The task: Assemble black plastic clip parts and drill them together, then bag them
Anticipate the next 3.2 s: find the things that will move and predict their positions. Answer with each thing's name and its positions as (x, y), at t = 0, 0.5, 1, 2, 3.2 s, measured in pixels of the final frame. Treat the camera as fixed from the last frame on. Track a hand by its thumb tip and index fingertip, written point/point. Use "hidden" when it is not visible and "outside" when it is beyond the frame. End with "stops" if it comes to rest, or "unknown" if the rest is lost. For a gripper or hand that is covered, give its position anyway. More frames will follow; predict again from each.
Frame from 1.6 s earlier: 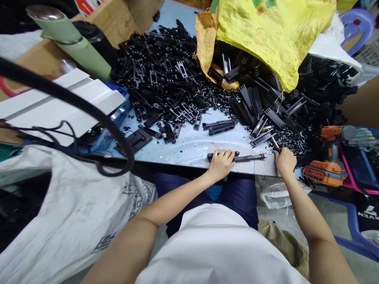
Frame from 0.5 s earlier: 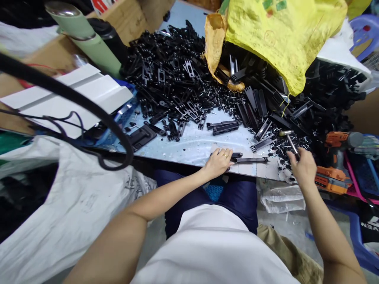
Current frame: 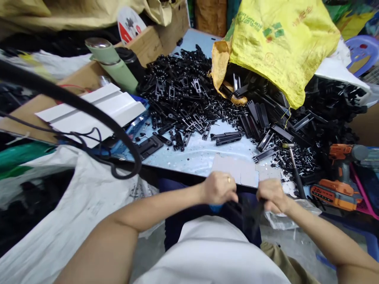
small hammer with black grip: (295, 167) (295, 167) (295, 167) (295, 167) (306, 168)
black hinged clip assembly: (248, 213) (249, 203) (228, 136) (229, 139) (229, 139)
flat black plate with notched ends: hidden hidden (255, 109) (240, 159) (240, 165)
short black forked link: hidden hidden hidden (219, 157) (209, 162)
left hand: (238, 192)/(232, 188) (247, 197)/(249, 177) (233, 140)/(237, 129) (216, 160)/(219, 157) (214, 161)/(214, 157)
right hand: (263, 202)/(259, 199) (244, 170)/(241, 160) (243, 120)/(245, 122) (235, 172)/(233, 165) (290, 168)/(288, 163)

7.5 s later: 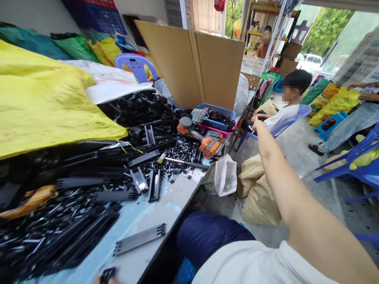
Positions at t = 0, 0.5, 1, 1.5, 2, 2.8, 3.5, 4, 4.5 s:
flat black plate with notched ends: (140, 239) (140, 239) (140, 239) (137, 236) (126, 233) (112, 239) (141, 232) (146, 229) (135, 236)
short black forked link: hidden (108, 280) (100, 279) (90, 279) (72, 282) outside hidden hidden hidden
tan woven sack: (258, 189) (258, 189) (257, 188) (190, 214) stops

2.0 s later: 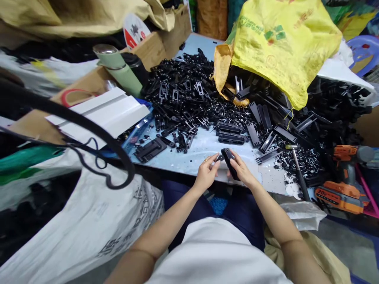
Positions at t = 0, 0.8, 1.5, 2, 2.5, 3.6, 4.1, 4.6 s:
flat black plate with notched ends: (231, 163) (233, 163) (232, 171) (232, 172) (231, 170) (227, 168) stops
short black forked link: (217, 159) (225, 159) hidden hidden hidden hidden hidden hidden
long black clip arm: hidden hidden hidden hidden (334, 111) (246, 179) (244, 176) (246, 175)
left hand: (217, 160)/(219, 154) (225, 159)/(228, 149) (225, 169)/(235, 163) (226, 170)/(235, 166) (235, 172)/(238, 163) (243, 183)/(240, 167) (243, 182)/(238, 166) (243, 181)/(237, 168)
right hand: (229, 160)/(225, 150) (233, 166)/(230, 151) (272, 141)/(272, 134) (303, 134)/(304, 132) (319, 120)/(326, 118) (246, 182)/(251, 181) (247, 178)/(250, 176) (248, 176)/(251, 173)

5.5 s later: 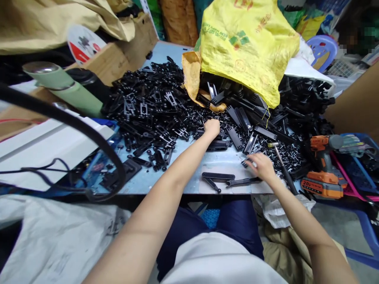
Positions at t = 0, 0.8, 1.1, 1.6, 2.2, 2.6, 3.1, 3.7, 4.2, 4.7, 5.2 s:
small hammer with black grip: (282, 166) (282, 166) (282, 166) (282, 166) (282, 166) (282, 166) (282, 166) (280, 161) (257, 173) (280, 158) (277, 169)
flat black plate with notched ends: (219, 176) (219, 176) (219, 176) (223, 176) (225, 240) (215, 193) (213, 177) (214, 181) (212, 181) (215, 181) (212, 244)
long black clip arm: (243, 182) (243, 182) (243, 182) (242, 179) (248, 249) (233, 195) (230, 180) (242, 180) (240, 179) (241, 178) (244, 233)
left hand: (217, 128)/(216, 126) (201, 173)/(203, 169) (204, 176)/(207, 170) (220, 184)/(223, 174) (213, 237)/(224, 233) (218, 185)/(212, 192) (217, 170)/(208, 173) (220, 184)/(224, 175) (218, 184)/(224, 174) (221, 178)/(219, 172) (218, 213)/(217, 205)
right hand: (247, 161)/(247, 158) (240, 173)/(235, 172) (237, 174)/(236, 175) (236, 185)/(232, 176) (257, 229)/(249, 231) (234, 188)/(239, 196) (232, 174)/(239, 176) (281, 165)/(282, 167) (256, 183)/(263, 193) (275, 163)/(280, 167) (249, 223)/(247, 213)

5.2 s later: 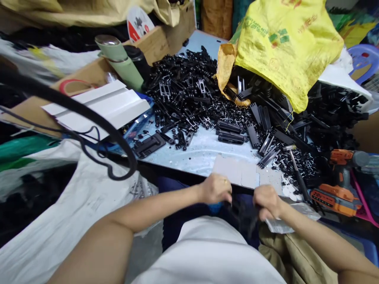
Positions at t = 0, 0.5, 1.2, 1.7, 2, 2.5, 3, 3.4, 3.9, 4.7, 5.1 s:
flat black plate with notched ends: (238, 211) (248, 221) (227, 147) stops
long black clip arm: (251, 221) (258, 228) hidden hidden hidden hidden hidden hidden hidden hidden hidden
flat black plate with notched ends: hidden hidden (246, 142) (240, 166) (239, 167) (216, 188) (245, 165) (239, 166) (237, 172) (228, 168) (226, 168)
short black forked link: hidden hidden (180, 132) (220, 155) (228, 162) (220, 155) (234, 162) (234, 162) hidden hidden hidden
long black clip arm: hidden hidden hidden hidden hidden hidden hidden hidden hidden (309, 141) (243, 178)
left hand: (232, 196)/(228, 191) (239, 226)/(245, 198) (190, 135)/(189, 134) (219, 156)/(221, 153) (230, 163)/(233, 156) (224, 152)/(228, 141) (233, 165)/(236, 158) (233, 164)/(239, 152) (230, 170)/(238, 164) (238, 170)/(240, 161) (244, 168)/(243, 172)
right hand: (260, 211)/(256, 204) (233, 182)/(227, 177) (247, 147)/(247, 141) (240, 159)/(248, 153) (240, 158)/(236, 150) (229, 175)/(223, 163) (237, 167)/(235, 152) (239, 167)/(237, 150) (272, 138)/(271, 133) (298, 140)/(299, 139) (245, 182)/(245, 178)

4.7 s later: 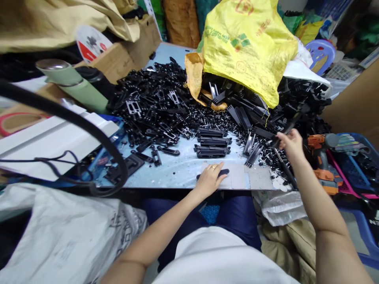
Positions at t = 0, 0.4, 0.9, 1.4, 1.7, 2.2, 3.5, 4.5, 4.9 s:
long black clip arm: (285, 133) (231, 181) (232, 181) (233, 181) (234, 177) (236, 177) (243, 174) stops
left hand: (225, 174)/(226, 164) (229, 171)/(230, 174) (230, 189)/(225, 172) (229, 188)/(223, 176) (228, 175)/(227, 172) (229, 174)/(230, 174) (227, 185)/(222, 171) (204, 155)/(208, 156) (197, 171)/(200, 174)
right hand: (275, 133)/(276, 132) (233, 185)/(233, 181) (234, 185)/(237, 180) (235, 182)/(239, 179) (235, 179)/(236, 174) (235, 179)/(235, 174) (230, 171)/(232, 169) (255, 140)/(259, 139) (259, 136)/(256, 133)

